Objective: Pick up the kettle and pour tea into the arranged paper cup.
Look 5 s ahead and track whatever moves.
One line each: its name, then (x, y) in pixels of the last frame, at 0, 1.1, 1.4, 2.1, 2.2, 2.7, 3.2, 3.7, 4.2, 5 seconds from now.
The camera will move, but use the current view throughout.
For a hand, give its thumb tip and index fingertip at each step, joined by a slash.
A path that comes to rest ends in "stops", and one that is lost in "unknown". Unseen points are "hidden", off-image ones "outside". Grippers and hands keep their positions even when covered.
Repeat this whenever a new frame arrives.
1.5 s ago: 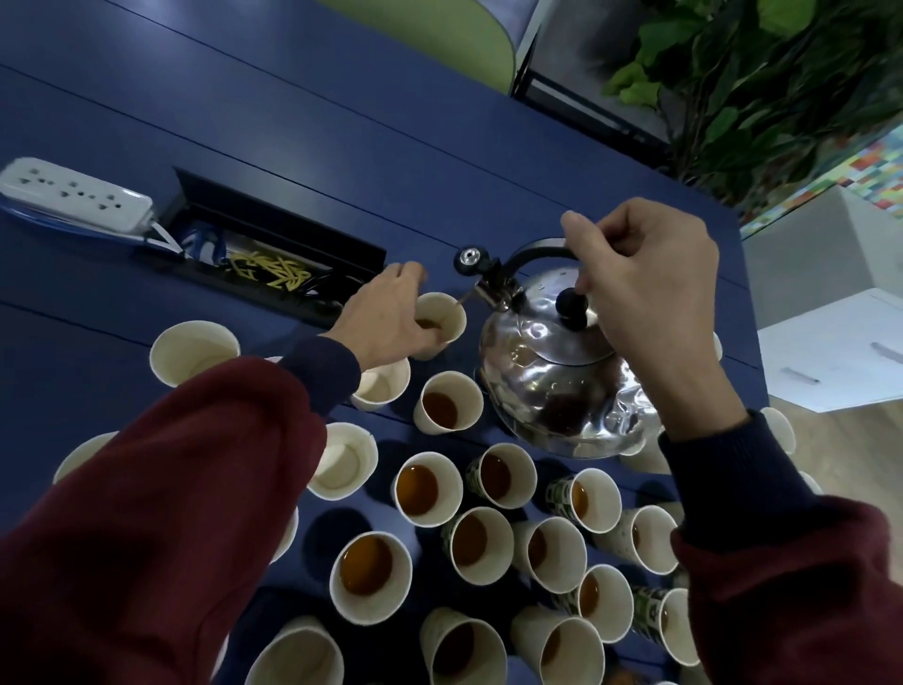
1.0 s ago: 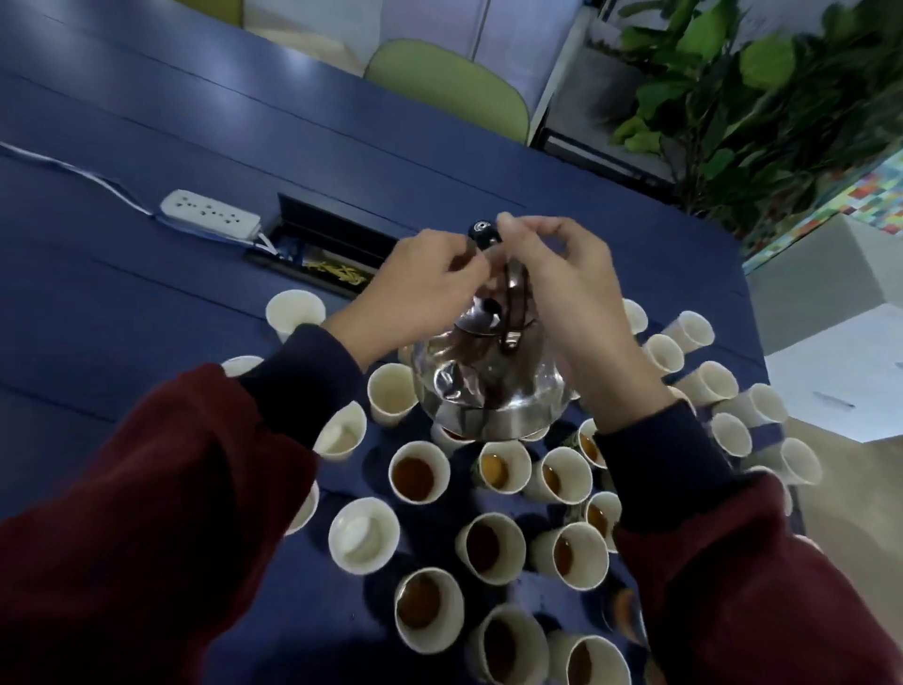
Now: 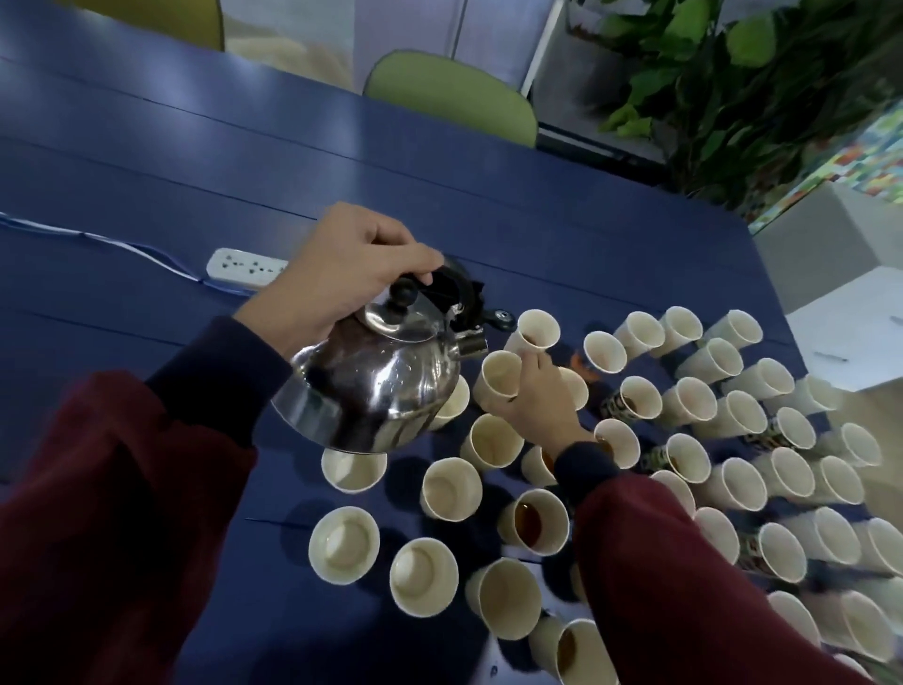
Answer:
stainless steel kettle: (375, 367) (392, 387) (400, 399) (409, 395) (407, 393) (414, 393) (401, 370) (397, 392) (387, 450) (405, 441)
white paper cup: (501, 379) (504, 388) (508, 392) (516, 400) (514, 398) (512, 387) (496, 375) (489, 381) stops
left hand: (444, 255)/(430, 278) (510, 299)/(483, 311) (531, 314)/(500, 330) (561, 326)/(542, 333) (561, 325)/(542, 332) (534, 294)/(510, 312) (478, 263)/(464, 279) (471, 286)/(459, 302) (505, 366)/(477, 382) (560, 389)/(536, 391)
right hand: (480, 397)/(513, 364) (477, 404)/(513, 354) (482, 412)/(517, 359) (492, 412)/(530, 365) (490, 412)/(527, 364) (483, 396)/(524, 354) (480, 389)/(511, 358) (480, 426)/(512, 390) (479, 455)/(499, 415) (479, 464)/(504, 421)

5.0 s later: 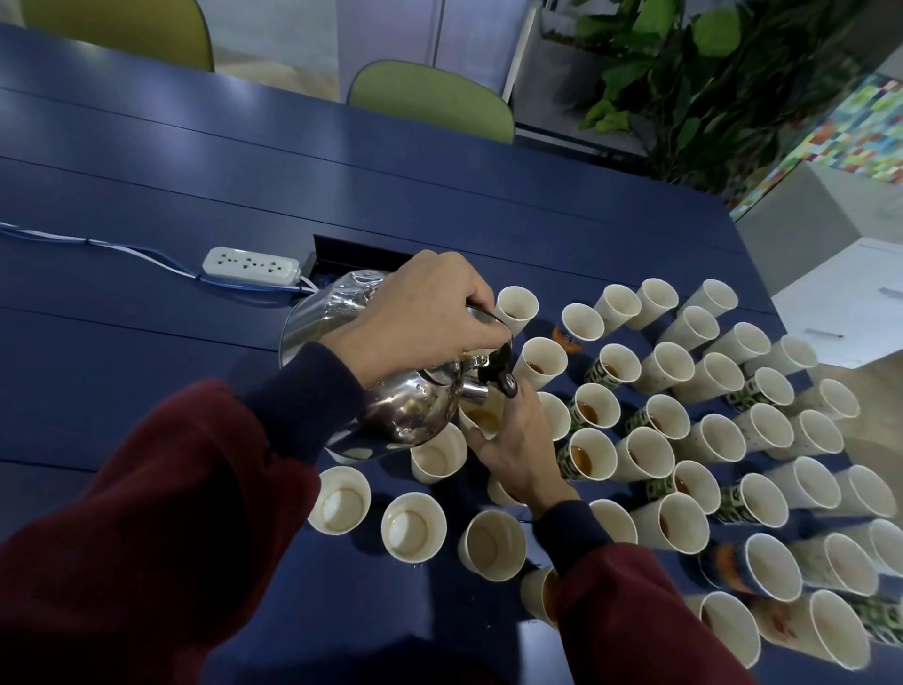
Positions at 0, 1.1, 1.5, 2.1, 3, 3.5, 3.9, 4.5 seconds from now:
stainless steel kettle: (381, 381) (391, 405) (420, 422) (620, 543) (710, 656) (705, 663) (701, 657) (680, 621)
left hand: (517, 323)/(499, 332) (465, 299)/(451, 319) (480, 277)/(471, 335) (477, 405)/(478, 422) (516, 583)/(490, 526) (522, 601)/(496, 545) (520, 593)/(493, 538) (524, 586)/(469, 521)
right hand: (464, 424)/(485, 383) (461, 429)/(493, 387) (505, 347)/(494, 375) (650, 442)/(625, 461) (639, 528)/(652, 553) (621, 545)/(638, 566) (623, 543)/(642, 571) (663, 492)/(691, 540)

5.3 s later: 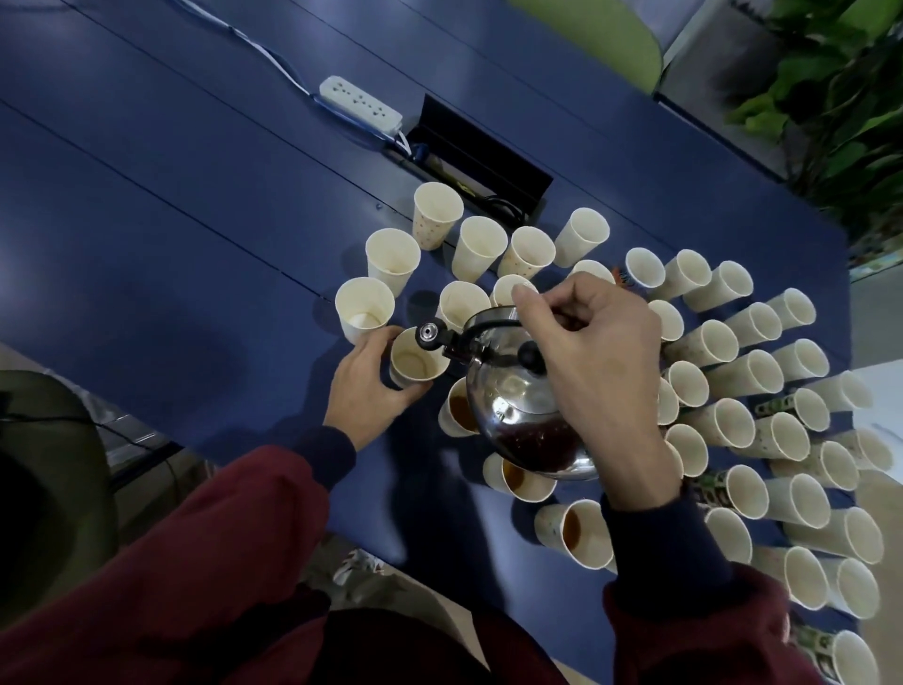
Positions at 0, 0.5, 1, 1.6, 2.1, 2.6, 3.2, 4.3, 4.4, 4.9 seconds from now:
stainless steel kettle: (543, 395) (524, 374) (521, 377) (514, 367) (552, 332) (569, 331) (583, 317) (567, 303) (571, 287) (580, 234)
left hand: (433, 380)/(410, 339) (426, 386)/(407, 336) (419, 385)/(404, 336) (418, 367)/(411, 304) (457, 340)/(462, 273) (468, 339)/(475, 287) (459, 327)/(469, 294) (457, 261)/(465, 225) (462, 239)/(468, 205) (486, 262)/(488, 220)
right hand: (522, 285)/(532, 321) (487, 271)/(502, 306) (489, 266)/(500, 302) (571, 255)/(568, 309) (618, 216)/(602, 262) (573, 221)/(575, 254) (560, 207)/(567, 238) (637, 206)/(625, 248) (642, 192)/(629, 238) (599, 139)/(599, 168)

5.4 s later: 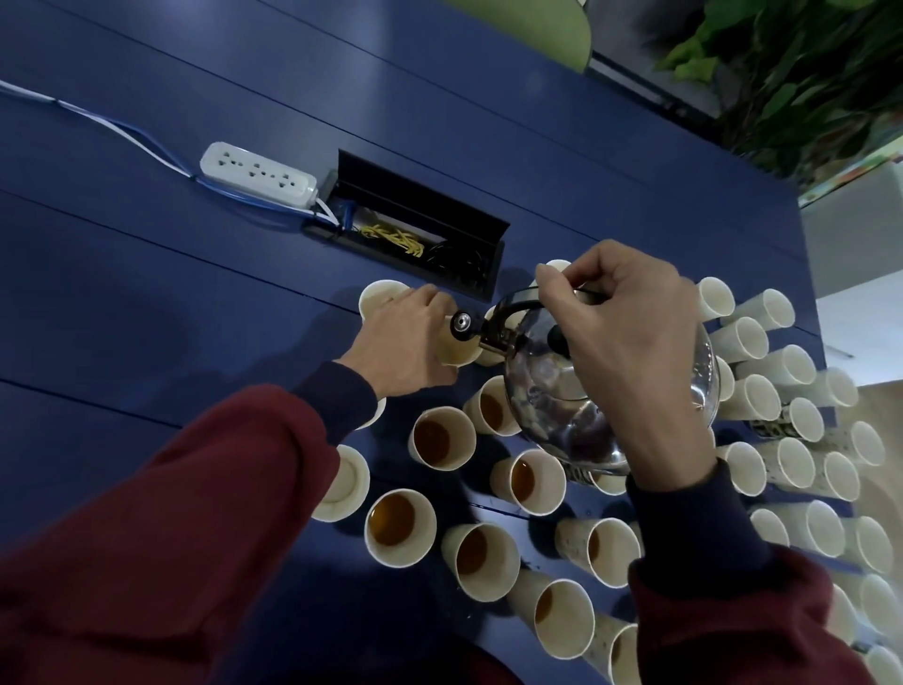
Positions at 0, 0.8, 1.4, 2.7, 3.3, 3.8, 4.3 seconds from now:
stainless steel kettle: (593, 388) (613, 397) (583, 415) (501, 329) (498, 323) (498, 335) (486, 366)
white paper cup: (457, 342) (457, 346) (452, 357) (433, 370) stops
white paper cup: (381, 299) (381, 299) (381, 299) (395, 308) (390, 306) (388, 310) (376, 320)
left hand: (455, 371)/(446, 318) (450, 373)/(439, 331) (457, 376)/(446, 331) (399, 339)/(386, 286) (392, 339)/(380, 291) (393, 340)/(380, 289) (394, 353)/(362, 297)
right hand: (551, 257)/(559, 290) (555, 261)/(564, 297) (600, 287)/(605, 332) (446, 195)/(461, 236) (418, 194)/(441, 235) (432, 193)/(451, 235) (505, 222)/(514, 284)

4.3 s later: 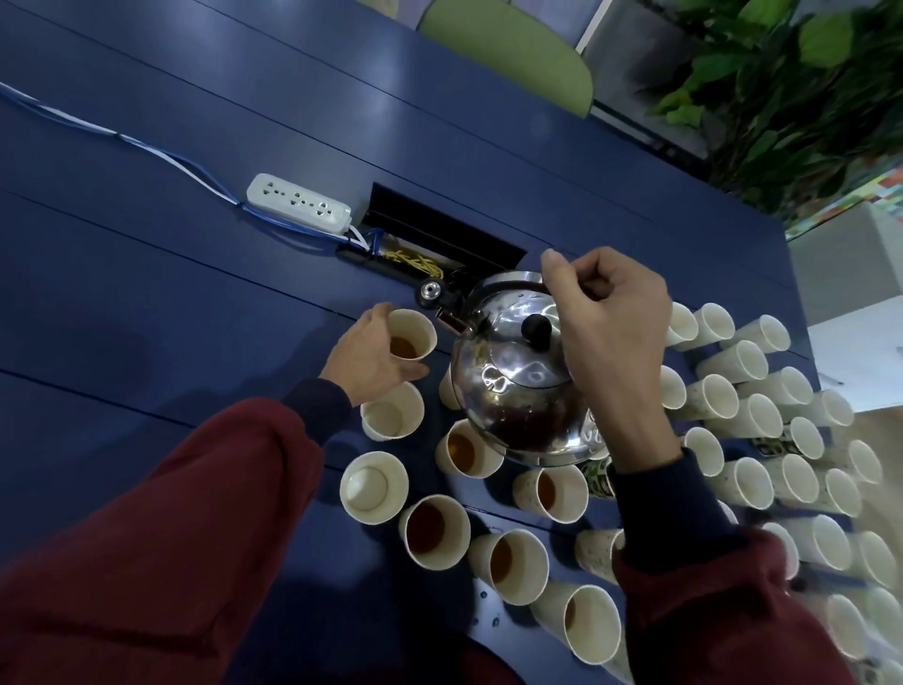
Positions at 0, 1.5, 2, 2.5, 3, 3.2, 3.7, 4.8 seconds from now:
stainless steel kettle: (533, 374) (552, 459) (576, 455) (583, 458) (586, 457) (565, 462) (529, 503) (535, 569)
white paper cup: (392, 412) (413, 395) (411, 397) (408, 399) (407, 402) (404, 404) (383, 425) (383, 425)
left hand: (426, 368)/(397, 315) (416, 437)/(406, 370) (415, 434)/(407, 371) (414, 432)/(408, 369) (413, 430)/(408, 368) (412, 430)/(403, 368) (388, 419)/(359, 383) (402, 525)/(369, 481)
right hand: (552, 249)/(559, 302) (464, 331)/(487, 367) (464, 333)/(485, 367) (470, 328)/(489, 359) (472, 327)/(493, 359) (487, 323)/(504, 364) (566, 362)/(560, 417) (401, 486)/(429, 504)

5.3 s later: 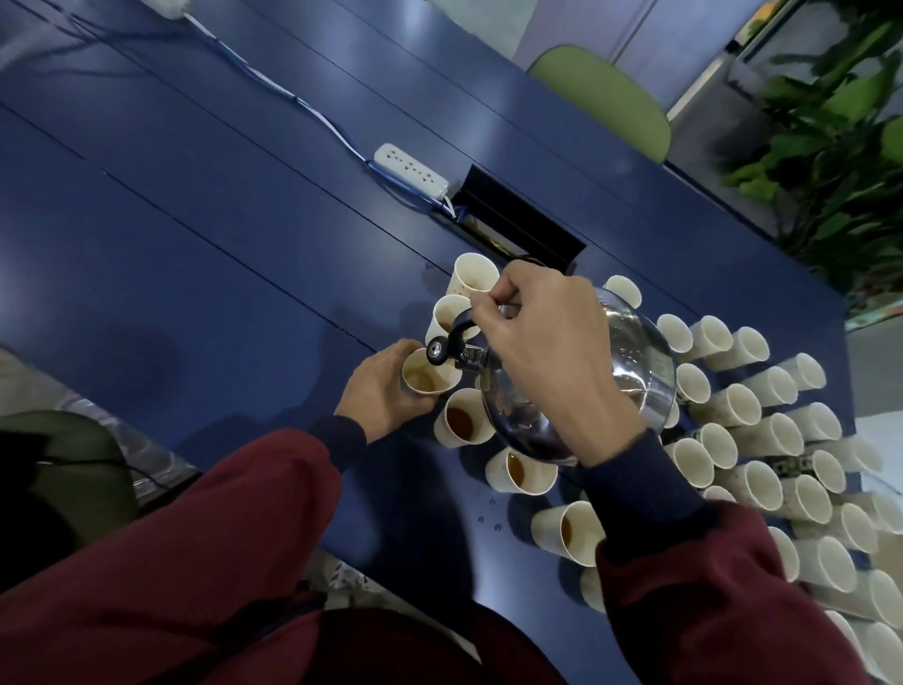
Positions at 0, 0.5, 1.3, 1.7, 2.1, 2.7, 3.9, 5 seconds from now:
stainless steel kettle: (569, 379) (587, 375) (595, 361) (597, 356) (593, 351) (584, 342) (564, 358) (688, 465)
left hand: (442, 397)/(428, 361) (436, 389)/(428, 356) (434, 391)/(426, 356) (437, 390)/(429, 355) (436, 391)/(427, 353) (438, 396)/(420, 350) (425, 358)/(415, 318) (645, 337)/(642, 354)
right hand: (478, 288)/(494, 311) (489, 273)/(501, 299) (492, 261)/(507, 286) (484, 261)/(500, 286) (478, 262)/(495, 285) (453, 269)/(472, 284) (466, 268)/(482, 290) (807, 368)/(781, 404)

